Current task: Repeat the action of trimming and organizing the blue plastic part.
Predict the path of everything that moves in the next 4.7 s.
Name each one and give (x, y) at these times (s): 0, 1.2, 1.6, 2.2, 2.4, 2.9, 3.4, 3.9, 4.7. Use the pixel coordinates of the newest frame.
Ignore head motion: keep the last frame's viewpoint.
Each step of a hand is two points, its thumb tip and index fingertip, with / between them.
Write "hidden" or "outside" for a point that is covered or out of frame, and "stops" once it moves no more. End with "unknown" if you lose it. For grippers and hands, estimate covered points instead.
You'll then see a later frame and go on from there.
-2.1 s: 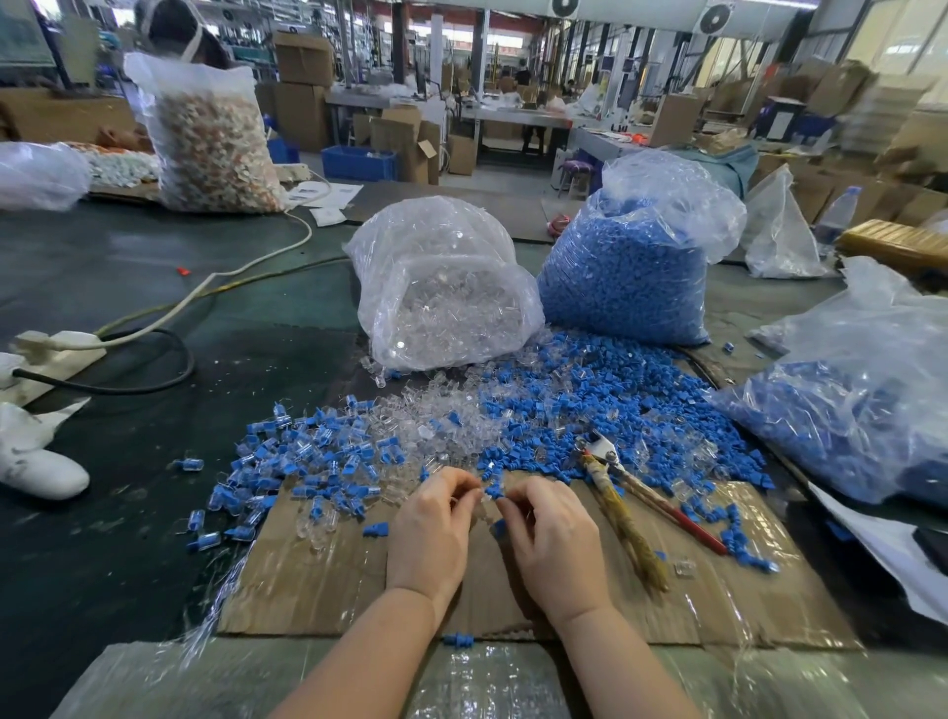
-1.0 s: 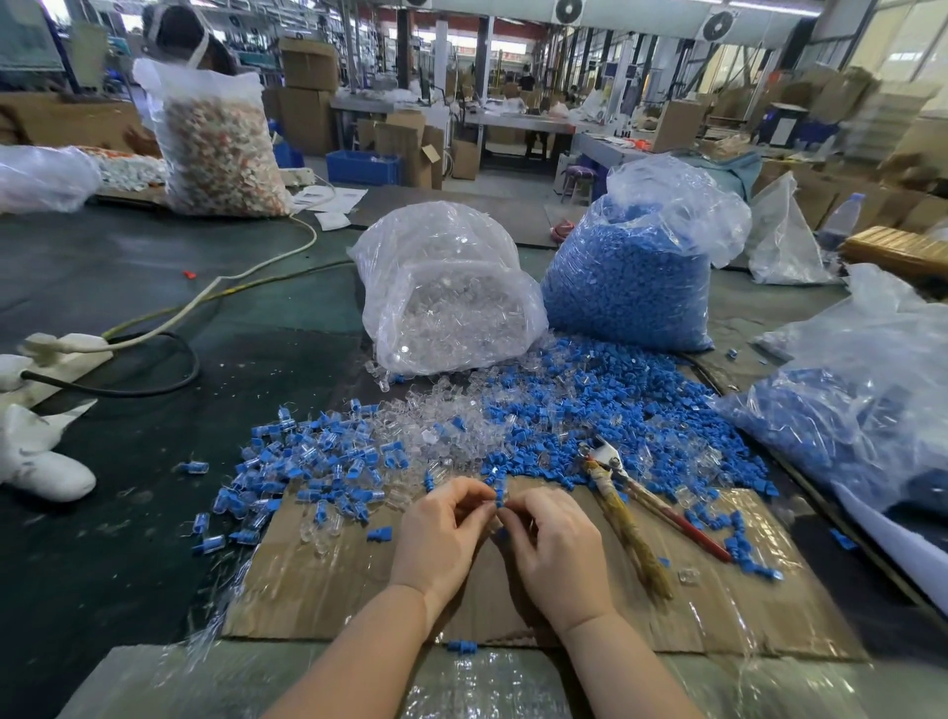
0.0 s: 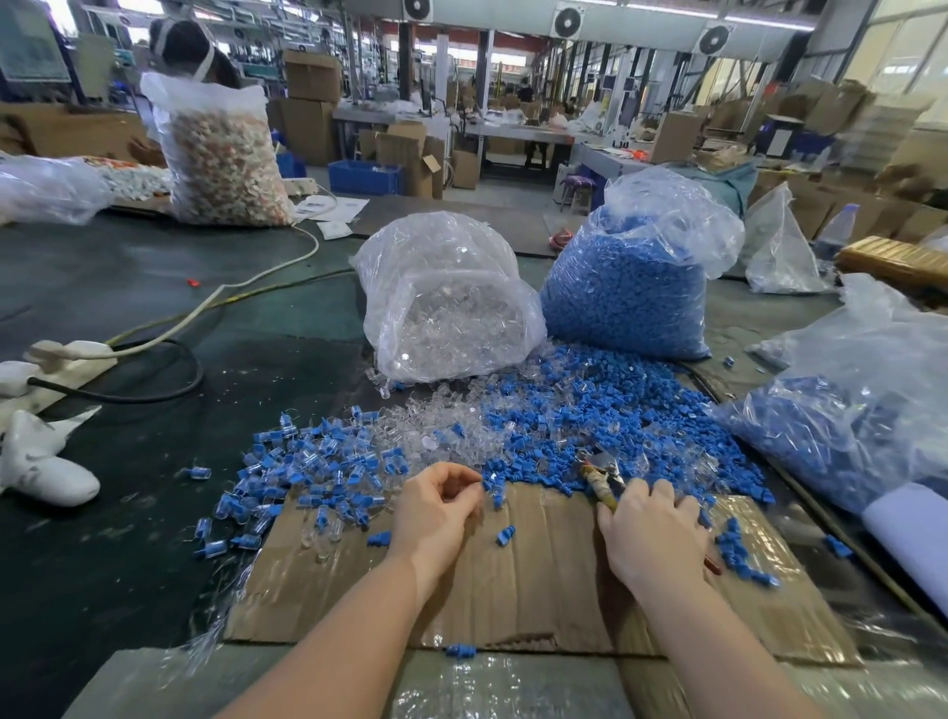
cutting pliers with red and yellow handles: (630, 511) (544, 508) (548, 513) (544, 510) (546, 509) (540, 512) (540, 511) (608, 494) (635, 507)
small blue plastic part: (484, 483) (482, 452) (484, 460) (482, 457) (481, 456) (480, 456) (479, 455) hidden hidden
left hand: (481, 486)/(484, 478) (470, 454)/(477, 450) (474, 463)/(479, 455) (470, 455)/(477, 449) (470, 457)/(477, 450) (467, 455)/(474, 452) (467, 459)/(474, 451) (366, 422)/(378, 418) (476, 483)/(487, 451)
right hand: (601, 495)/(633, 492) (544, 535)/(545, 524) (549, 551)/(544, 539) (554, 550)/(539, 531) (557, 551)/(539, 525) (548, 560)/(526, 535) (549, 557)/(540, 538) (580, 510)/(605, 491) (586, 498)/(599, 462)

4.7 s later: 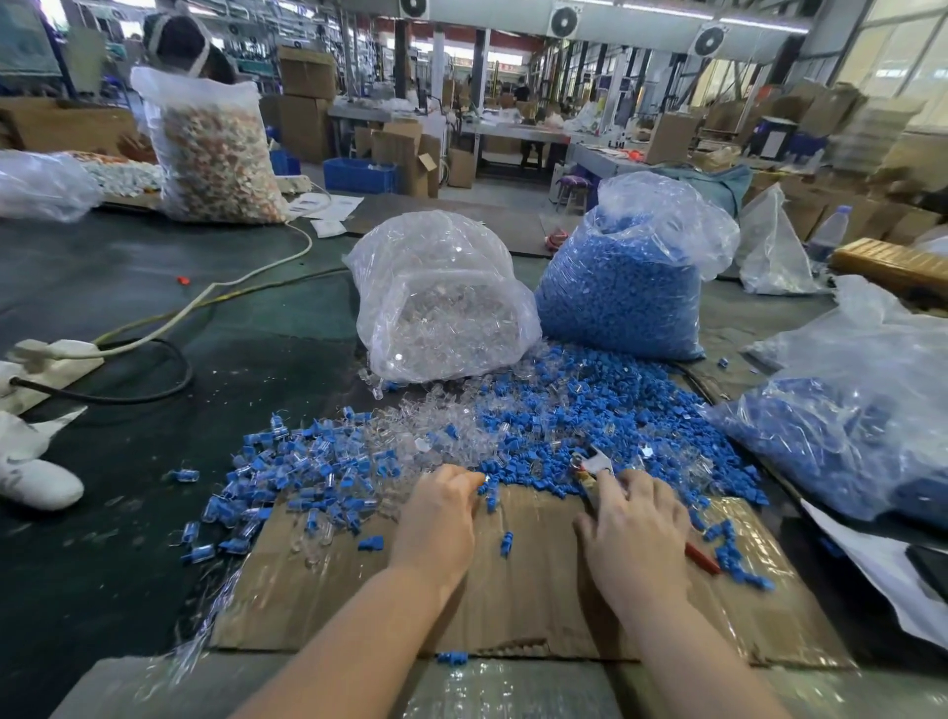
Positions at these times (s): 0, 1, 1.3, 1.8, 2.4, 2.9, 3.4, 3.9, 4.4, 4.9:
small blue plastic part: hidden hidden hidden (516, 498) (495, 509) (497, 510) (496, 512) (496, 513) (493, 507) (488, 491)
left hand: (469, 486)/(481, 453) (482, 497)/(491, 480) (483, 493)/(491, 483) (482, 499)/(491, 496) (485, 501)/(492, 498) (487, 504)/(496, 503) (490, 505)/(502, 503) (492, 507)/(501, 503) (488, 505)/(495, 501) (482, 491)/(486, 482)
right hand: (581, 501)/(593, 464) (537, 498)/(525, 493) (531, 507)/(524, 487) (523, 506)/(517, 506) (502, 514)/(510, 522) (497, 517)/(512, 522) (495, 530)/(496, 505) (496, 529)/(497, 505) (546, 506)/(569, 475) (598, 504)/(637, 472)

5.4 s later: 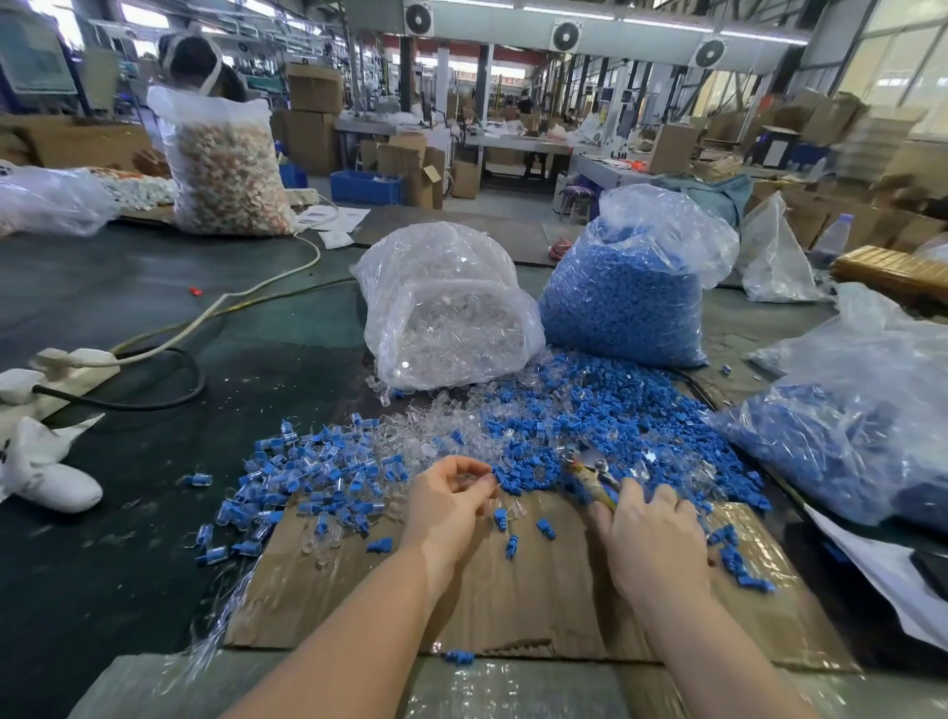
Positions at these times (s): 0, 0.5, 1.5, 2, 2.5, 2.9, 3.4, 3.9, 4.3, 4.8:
cutting pliers with red and yellow handles: (616, 507) (534, 509) (530, 513) (619, 499) (622, 509) stops
small blue plastic part: (493, 477) (476, 454) (476, 455) hidden hidden hidden hidden hidden hidden hidden
small clear plastic cap: hidden hidden hidden hidden hidden (517, 512) (505, 511) (497, 510) stops
left hand: (489, 477)/(492, 470) (471, 458)/(471, 451) (467, 457)/(472, 451) (351, 441)/(360, 436) (430, 471)/(431, 450) (506, 505)/(512, 473) (510, 507)/(507, 486) (492, 504)/(497, 503) stops
right hand: (597, 496)/(626, 497) (524, 505)/(521, 524) (531, 545)/(523, 539) (593, 505)/(638, 469) (598, 512)/(641, 475) (550, 505)/(543, 497) (523, 502)/(509, 485) (535, 529)/(533, 511) (532, 512)/(523, 501) (528, 521)/(518, 509)

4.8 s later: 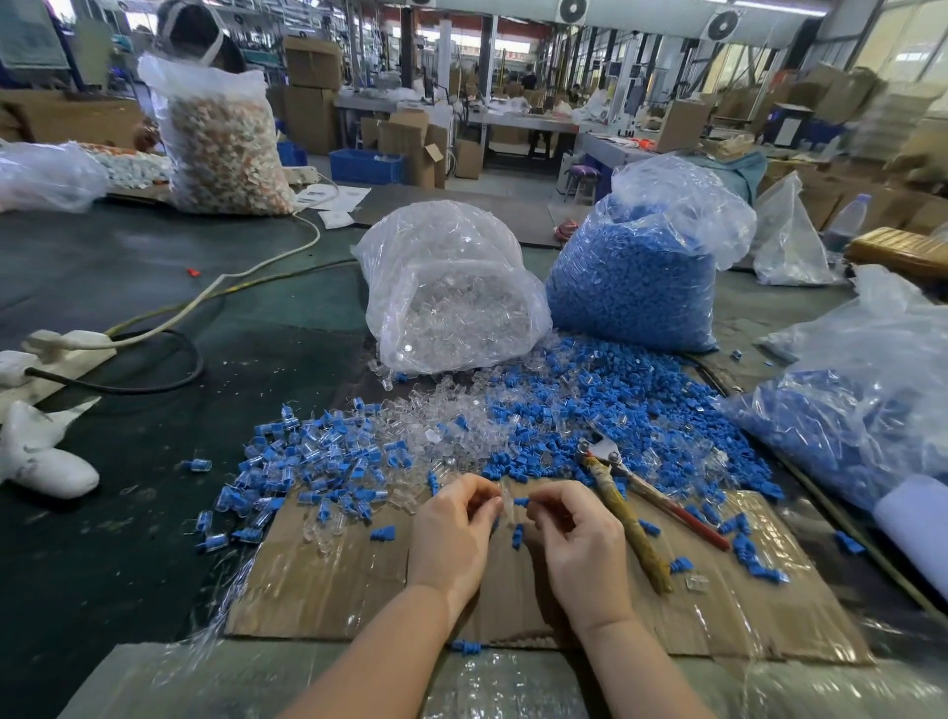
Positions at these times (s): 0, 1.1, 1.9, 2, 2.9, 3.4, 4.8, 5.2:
cutting pliers with red and yellow handles: (634, 500) (634, 500) (634, 500) (634, 500) (631, 497) (627, 495) (545, 512) (549, 513)
small blue plastic part: (521, 501) (511, 505) (509, 505) (509, 506) (505, 498) (502, 494) (490, 454) (490, 454)
left hand: (500, 498)/(509, 495) (504, 501)/(518, 490) (506, 501)/(517, 495) (506, 500)/(515, 494) (499, 493)/(506, 485) (499, 492)/(502, 484) (479, 454)/(482, 446) (481, 454)/(484, 445)
right hand: (535, 509)/(526, 498) (518, 516)/(512, 494) (511, 522)/(504, 498) (513, 522)/(513, 492) (604, 494)/(659, 489) (606, 490)/(649, 492) (556, 557)/(532, 532) (560, 559)/(525, 520)

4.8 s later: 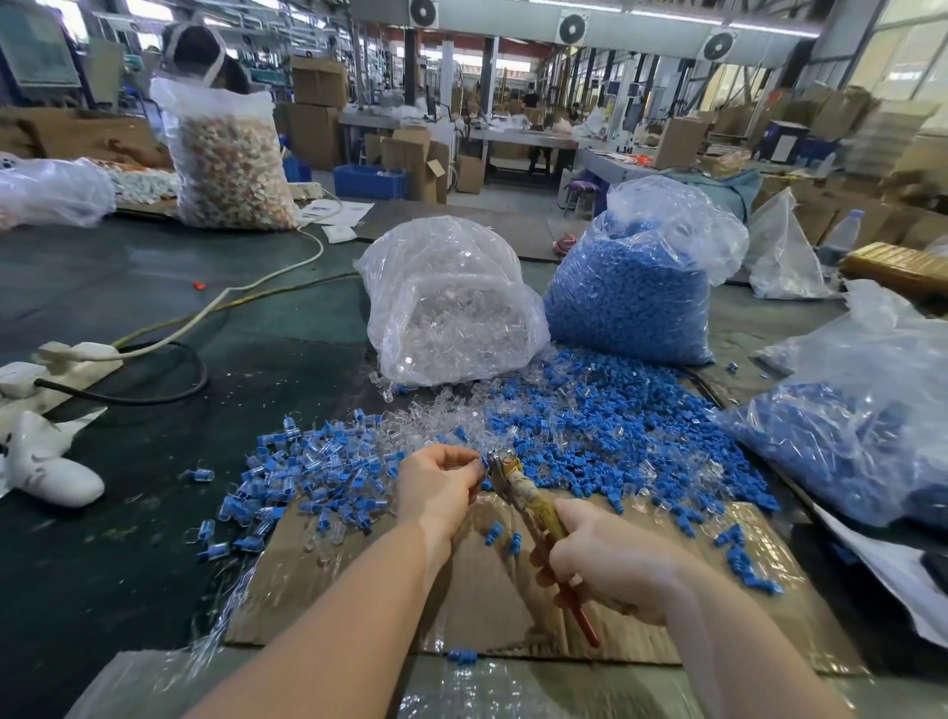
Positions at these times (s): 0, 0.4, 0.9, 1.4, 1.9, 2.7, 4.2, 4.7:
cutting pliers with red and yellow handles: (541, 522) (545, 523) (542, 521) (572, 496) (619, 514) (629, 522) stops
left hand: (477, 465)/(480, 456) (479, 465)/(482, 456) (481, 469)/(485, 459) (432, 456)/(437, 448) (352, 438)/(361, 428) (490, 495)/(498, 480) (483, 493)/(479, 474) (487, 497)/(485, 487)
right hand: (552, 567)/(529, 542) (556, 568)/(522, 530) (554, 551)/(526, 540) (549, 545)/(549, 513) (584, 515)/(632, 476) (528, 483)/(519, 460) (531, 506)/(529, 509) (532, 508)/(530, 511)

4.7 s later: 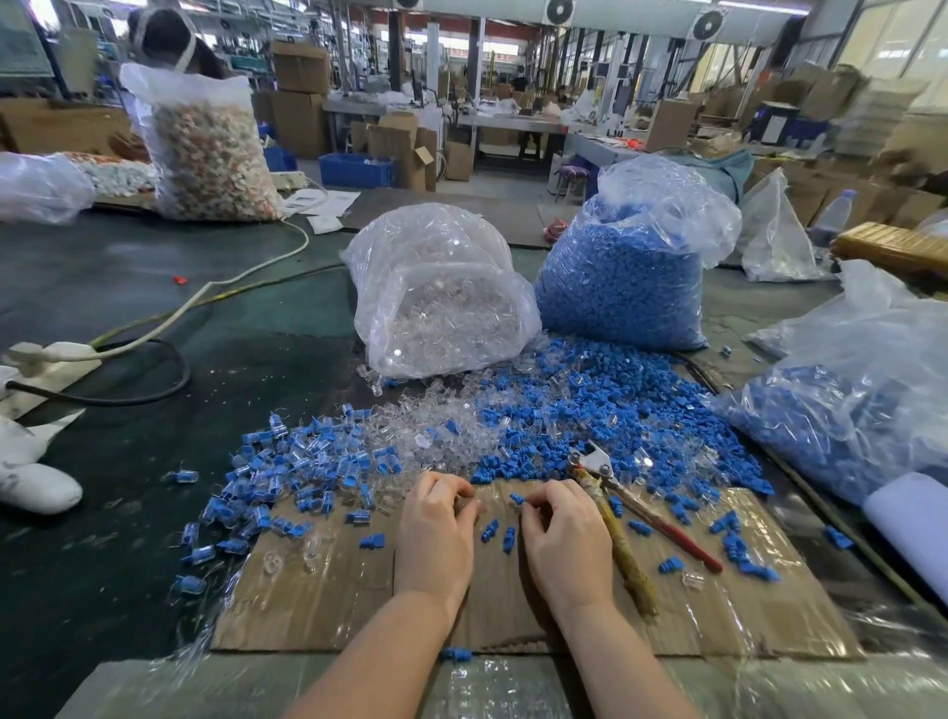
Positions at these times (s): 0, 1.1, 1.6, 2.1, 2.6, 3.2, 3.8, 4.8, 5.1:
cutting pliers with red and yellow handles: (624, 511) (624, 511) (624, 511) (624, 511) (624, 511) (624, 511) (624, 513) (535, 512) (531, 514)
small blue plastic part: (517, 498) (517, 495) (518, 494) (501, 490) (498, 496) (498, 496) (488, 489) (477, 467) (467, 463)
left hand: (479, 490)/(477, 480) (491, 499)/(493, 483) (486, 492)/(490, 480) (476, 483)/(486, 475) (487, 486)/(500, 476) (495, 492)/(509, 483) (476, 493)/(483, 479) (466, 475)/(474, 460) (455, 467)/(463, 455)
right hand: (525, 500)/(523, 503) (525, 497)/(523, 499) (524, 497)/(522, 501) (507, 495)/(505, 496) (500, 494)/(505, 513) (499, 487)/(508, 503) (574, 481)/(591, 472) (523, 498)/(522, 531) (533, 567)/(511, 537)

